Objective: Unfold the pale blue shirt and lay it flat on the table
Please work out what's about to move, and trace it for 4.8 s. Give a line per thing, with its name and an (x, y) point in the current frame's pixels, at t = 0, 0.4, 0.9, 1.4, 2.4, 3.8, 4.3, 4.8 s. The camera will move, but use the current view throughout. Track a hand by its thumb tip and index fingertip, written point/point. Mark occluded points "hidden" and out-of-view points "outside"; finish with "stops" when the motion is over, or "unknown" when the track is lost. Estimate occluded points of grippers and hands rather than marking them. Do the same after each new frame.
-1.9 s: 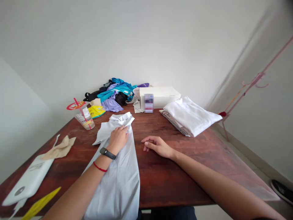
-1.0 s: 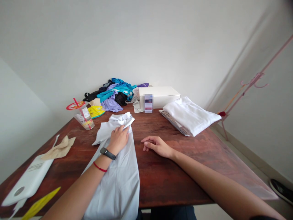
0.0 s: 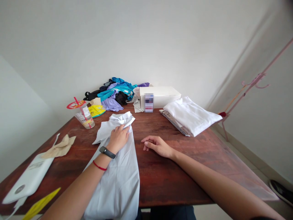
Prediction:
pale blue button-up shirt: (118, 164) (116, 163) (116, 163) (119, 163) (122, 163) (123, 163) stops
left hand: (128, 132)/(129, 129) (118, 129)/(110, 125) (116, 127)/(114, 130) (136, 129)/(135, 133) (143, 141)/(145, 133) (145, 147)/(147, 136) (143, 139)/(143, 137) (147, 142)/(148, 142)
right hand: (144, 143)/(142, 144) (144, 143)/(142, 144) (144, 143)/(142, 144) (144, 143)/(141, 143) (145, 142)/(143, 147) (153, 129)/(153, 134) (149, 138)/(152, 137) (148, 145)/(148, 140)

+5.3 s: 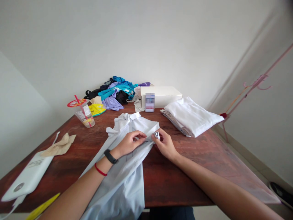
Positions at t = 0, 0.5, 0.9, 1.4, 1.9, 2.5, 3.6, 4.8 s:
pale blue button-up shirt: (124, 163) (124, 163) (125, 163) (125, 163) (126, 164) (126, 165) (130, 162) (131, 171)
left hand: (146, 139)/(147, 138) (144, 138)/(145, 139) (145, 142)/(146, 139) (142, 136)/(143, 136) (142, 141)/(145, 137) (141, 138)/(143, 134) (120, 128)/(114, 125) (157, 214)/(160, 203)
right hand: (152, 135)/(156, 140) (158, 135)/(157, 132) (148, 151)/(147, 140) (167, 124)/(165, 117) (153, 139)/(150, 138) (154, 164)/(150, 167) (151, 144)/(150, 134) (152, 143)/(150, 134)

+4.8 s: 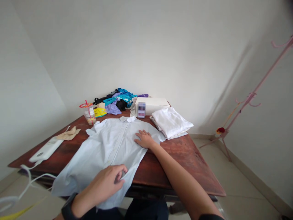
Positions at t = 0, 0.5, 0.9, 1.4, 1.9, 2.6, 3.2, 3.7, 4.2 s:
pale blue button-up shirt: (112, 154) (112, 160) (110, 163) (113, 165) (113, 160) (114, 156) (115, 153) (116, 150) (116, 150)
left hand: (120, 180)/(125, 176) (126, 202)/(142, 199) (124, 214)/(136, 217) (116, 158)/(118, 155) (100, 146)/(99, 140) unknown
right hand: (134, 140)/(136, 134) (136, 139)/(136, 135) (137, 136)/(137, 134) (134, 141)/(136, 134) (136, 139)/(137, 134) (141, 134)/(145, 129) stops

